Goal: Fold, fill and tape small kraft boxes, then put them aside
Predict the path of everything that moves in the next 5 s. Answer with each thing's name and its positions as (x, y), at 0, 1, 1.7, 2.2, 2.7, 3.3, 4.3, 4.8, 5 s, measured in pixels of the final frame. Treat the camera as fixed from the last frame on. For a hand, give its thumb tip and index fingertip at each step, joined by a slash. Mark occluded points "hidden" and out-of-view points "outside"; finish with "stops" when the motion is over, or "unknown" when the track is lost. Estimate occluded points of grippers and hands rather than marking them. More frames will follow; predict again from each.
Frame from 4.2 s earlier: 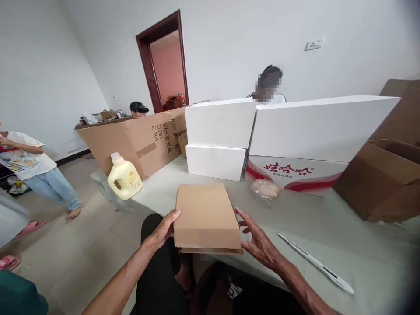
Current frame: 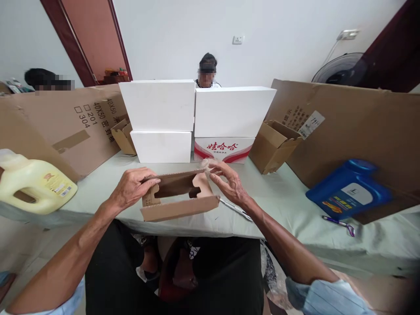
small kraft cardboard box: (180, 195) (173, 206) (177, 206) (176, 207) (180, 205) (174, 206) (199, 180) (184, 186) (188, 186)
left hand: (159, 179)/(155, 185) (141, 215)/(162, 187) (146, 209)/(139, 180) (152, 191)/(138, 178) (156, 192)/(133, 172) (153, 218)/(154, 222) (152, 205)/(150, 207) (183, 222)/(183, 221) (182, 221)/(185, 222)
right hand: (211, 174)/(207, 168) (184, 223)/(195, 205) (202, 213)/(212, 199) (204, 219)/(206, 211) (203, 221)/(207, 220) (192, 231)/(204, 203) (222, 191)/(215, 182) (217, 191)/(207, 186) (222, 192)/(212, 186)

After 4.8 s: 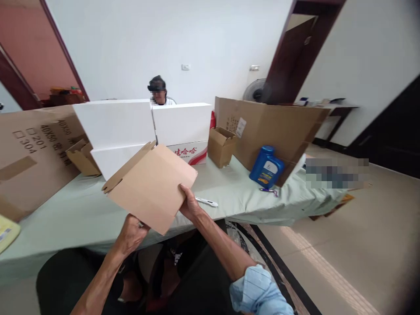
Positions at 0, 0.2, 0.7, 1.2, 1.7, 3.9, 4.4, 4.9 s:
small kraft cardboard box: (152, 187) (155, 186) (164, 189) (159, 223) (247, 155) (238, 138) stops
left hand: (156, 218)/(156, 218) (154, 218)/(157, 218) (159, 226)/(162, 223) unknown
right hand: (180, 184)/(173, 183) (184, 184)/(177, 183) (191, 183)/(184, 184) (197, 208)/(187, 205) (253, 188)/(250, 197) unknown

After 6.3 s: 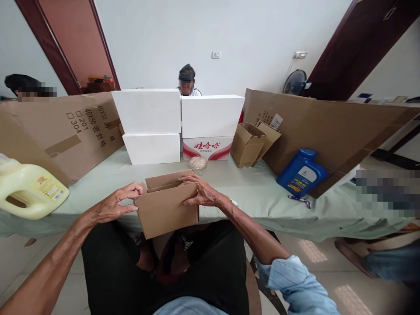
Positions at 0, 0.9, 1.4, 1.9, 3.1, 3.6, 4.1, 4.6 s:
small kraft cardboard box: (167, 207) (169, 191) (171, 192) (168, 187) (166, 195) stops
white utility knife: hidden hidden hidden hidden (218, 186) (182, 190) (180, 190) (214, 177)
left hand: (138, 205)/(139, 206) (140, 209)/(142, 183) (143, 209)/(154, 191) (138, 190)/(140, 179) (152, 212)/(141, 188) (153, 218)/(146, 187) (153, 219)/(149, 186) (147, 219)/(140, 189)
right hand: (183, 205)/(179, 186) (185, 177)/(193, 169) (187, 174)/(193, 178) (188, 177)/(190, 182) (221, 188)/(220, 189) (184, 191)/(187, 193) (190, 184)/(189, 191) (211, 176)/(212, 179)

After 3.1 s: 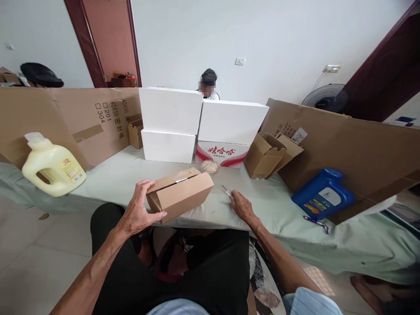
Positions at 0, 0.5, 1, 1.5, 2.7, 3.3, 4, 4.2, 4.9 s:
white utility knife: (228, 193) (196, 192) (193, 191) (229, 184) (220, 179) (208, 191) (229, 197) (247, 203) (247, 203)
left hand: (163, 209)/(156, 183) (163, 214)/(162, 183) (163, 215)/(164, 182) (157, 214)/(156, 184) (156, 212)/(155, 183) (159, 213)/(160, 184) (157, 200)/(155, 179) (160, 187)/(161, 180) (175, 176)/(177, 178)
right hand: (232, 196)/(230, 197) (200, 193)/(201, 195) (205, 187)/(203, 194) (227, 183)/(227, 185) (221, 180)/(221, 184) (209, 191)/(206, 191) (228, 193)/(224, 189) (206, 184)/(203, 174) (186, 182)/(185, 172)

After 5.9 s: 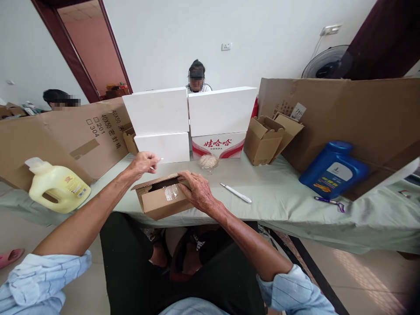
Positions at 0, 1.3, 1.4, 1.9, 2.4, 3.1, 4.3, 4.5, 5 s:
strip of clear tape: (171, 192) (167, 187) (168, 187) (168, 187) (168, 186) hidden (168, 189) (166, 188) (157, 184)
left hand: (166, 158)/(155, 162) (170, 182)/(168, 183) (170, 182)/(168, 183) (166, 179)/(165, 184) (160, 185)/(159, 185) (163, 205)/(155, 184) (166, 204)/(158, 182) (165, 202)/(157, 182) (160, 182)/(160, 181)
right hand: (180, 184)/(176, 177) (176, 181)/(173, 181) (176, 181)/(173, 181) (175, 181)/(173, 182) (175, 181)/(174, 181) (170, 180)/(170, 186) (168, 184)/(168, 189) (171, 182)/(172, 187) (168, 180)/(172, 185)

